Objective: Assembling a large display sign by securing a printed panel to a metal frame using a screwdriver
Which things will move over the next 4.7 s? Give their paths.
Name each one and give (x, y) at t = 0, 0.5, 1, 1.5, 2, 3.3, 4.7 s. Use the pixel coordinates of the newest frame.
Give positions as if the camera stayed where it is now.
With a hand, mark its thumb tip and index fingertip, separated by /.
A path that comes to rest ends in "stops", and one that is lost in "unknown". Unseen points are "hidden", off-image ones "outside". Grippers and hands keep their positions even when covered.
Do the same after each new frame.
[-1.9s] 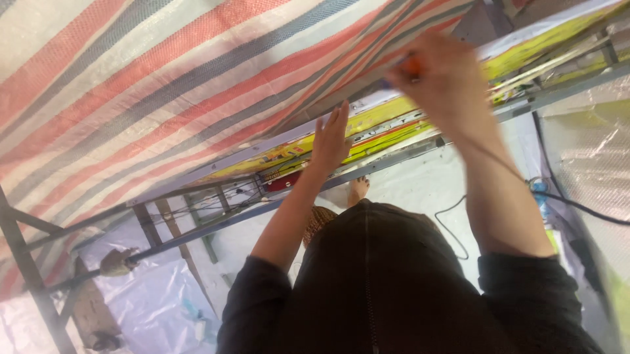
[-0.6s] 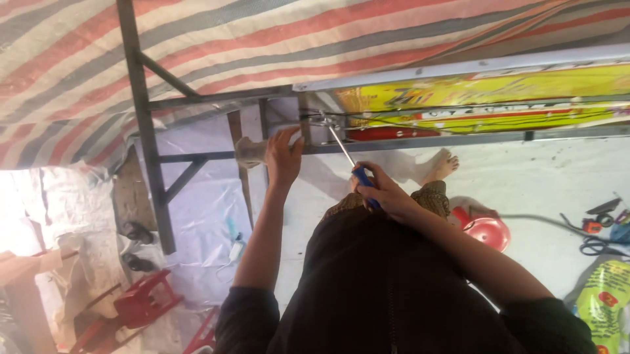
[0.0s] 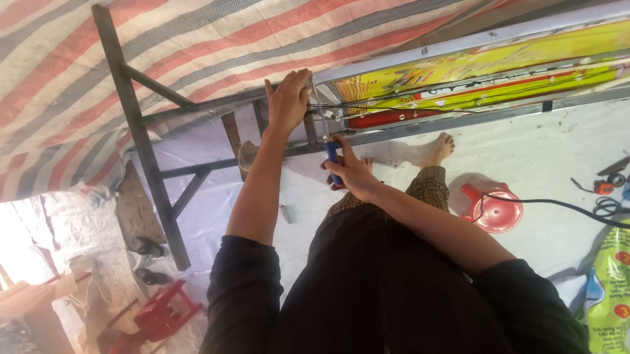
blue and orange screwdriver: (330, 145) (335, 139) (344, 137) (404, 132) (404, 130) (403, 173) (529, 219)
left hand: (308, 91)/(310, 72) (329, 84)/(325, 64) (338, 83)/(337, 64) (402, 83)/(399, 60) (402, 82)/(400, 50) (342, 172)/(339, 150) (487, 158)/(509, 134)
right hand: (326, 162)/(333, 137) (328, 161)/(336, 131) (339, 160)/(348, 130) (397, 160)/(405, 124) (400, 157)/(408, 125) (404, 199)/(409, 175) (523, 250)/(533, 225)

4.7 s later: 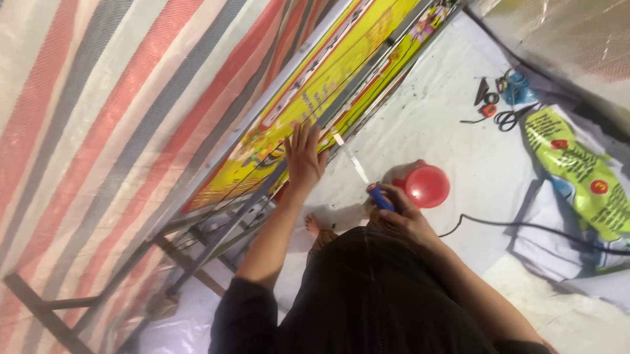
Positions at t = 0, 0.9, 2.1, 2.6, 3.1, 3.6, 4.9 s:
blue and orange screwdriver: (370, 186) (390, 138) (329, 76) (259, 15) (255, 13) (261, 12) outside
left hand: (327, 152)/(319, 126) (332, 122)/(328, 97) (326, 107)/(332, 100) (276, 62)/(278, 59) (279, 62)/(277, 69) (283, 89)/(268, 53) (289, 89)/(270, 50)
right hand: (381, 215)/(380, 185) (398, 154)/(404, 135) (322, 79)/(325, 60) (264, 19)/outside (260, 20)/outside (262, 25)/outside outside

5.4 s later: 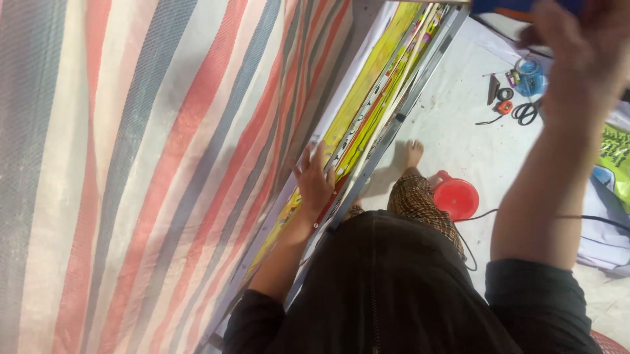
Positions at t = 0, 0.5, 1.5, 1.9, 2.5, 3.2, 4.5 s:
blue and orange screwdriver: (527, 6) (493, 141) (391, 93) (392, 81) (396, 79) (355, 92) (344, 99)
left hand: (330, 168)/(322, 144) (357, 140)/(339, 113) (365, 147)/(347, 121) (366, 145)/(349, 120) (365, 141)/(353, 111) (367, 142)/(358, 118) (413, 169)/(396, 144)
right hand: (549, 9)/outside (472, 160)/(474, 128) (378, 90)/(380, 85) (373, 81)/(378, 84) (373, 84)/(382, 84) (352, 105)/(349, 95) (345, 113)/(339, 103)

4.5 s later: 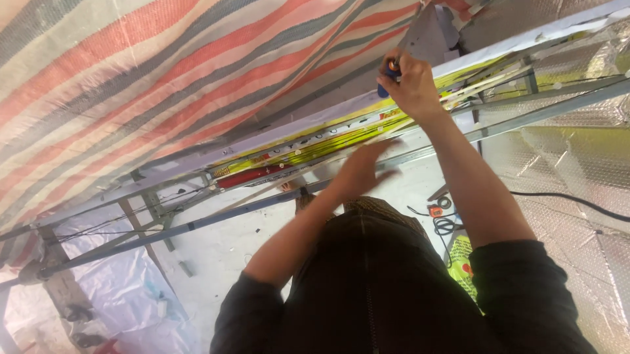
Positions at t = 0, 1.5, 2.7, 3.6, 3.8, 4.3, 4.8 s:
blue and orange screwdriver: (392, 67) (386, 103) (351, 93) (372, 102) (376, 96) (387, 91) (378, 109)
left hand: (393, 175)/(398, 144) (320, 149)/(314, 115) (323, 110)/(324, 102) (339, 114)/(336, 104) (337, 118)/(332, 106) (339, 119)/(345, 106) (336, 119)/(352, 110)
right hand: (380, 81)/(385, 65) (374, 108)/(373, 97) (346, 98)/(355, 97) (359, 111)/(363, 96) (370, 100)/(364, 91) (384, 92)/(376, 91) (364, 110)/(363, 104)

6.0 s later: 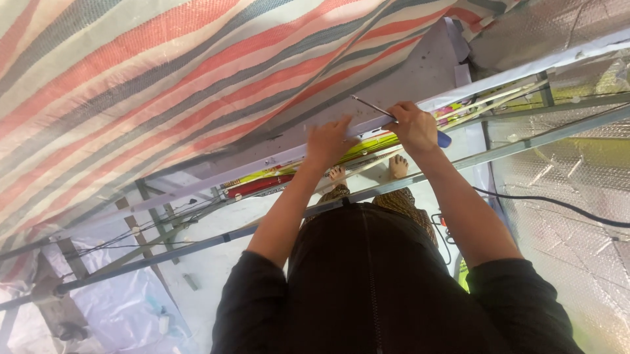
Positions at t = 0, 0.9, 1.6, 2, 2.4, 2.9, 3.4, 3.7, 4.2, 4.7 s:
blue and orange screwdriver: (399, 120) (446, 118) (426, 92) (445, 88) (466, 78) (493, 114) (533, 164) (540, 170) (539, 176) (530, 185)
left hand: (354, 139)/(347, 119) (366, 132)/(365, 116) (364, 129)/(360, 119) (364, 129)/(360, 117) (365, 129)/(360, 120) (366, 132)/(365, 109) (429, 119)/(428, 104) (428, 120)/(422, 110) (433, 121)/(423, 107) (434, 115)/(455, 105)
right hand: (385, 128)/(388, 114) (456, 100)/(449, 93) (410, 70)/(399, 71) (430, 64)/(417, 67) (456, 53)/(443, 57) (506, 82)/(490, 85) (540, 139)/(519, 138) (542, 147)/(520, 146) (536, 152)/(516, 150) (525, 161)/(505, 159)

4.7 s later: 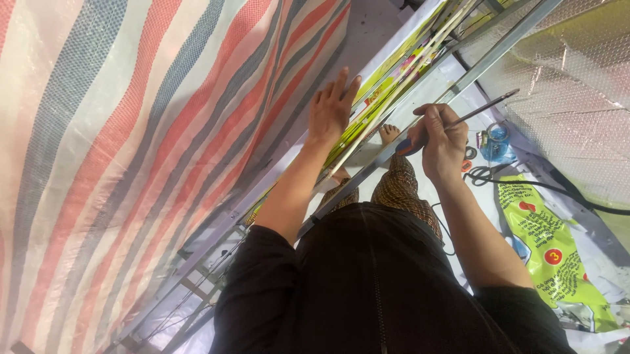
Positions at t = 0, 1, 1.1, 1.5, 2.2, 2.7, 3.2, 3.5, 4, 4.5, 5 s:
blue and orange screwdriver: (448, 126) (446, 133) (447, 132) (447, 133) (444, 136) (454, 143) (451, 146) (441, 144) (423, 145) (425, 144) (430, 147)
left hand: (350, 96)/(362, 78) (358, 76)/(352, 77) (358, 76)/(354, 77) (356, 78)/(353, 78) (358, 85)/(345, 76) (360, 85)/(349, 69) (390, 55)/(383, 38) (380, 73)/(371, 61) (388, 56)/(380, 33) (383, 53)/(369, 44) (394, 27)/(383, 16)
right hand: (430, 107)/(416, 112) (432, 115)/(417, 120) (432, 115)/(417, 120) (432, 114)/(417, 120) (433, 116)/(416, 122) (441, 124)/(426, 127) (435, 131)/(420, 136) (427, 127)/(412, 136) (404, 134)/(392, 142) (409, 131)/(394, 142) (412, 137)/(399, 143)

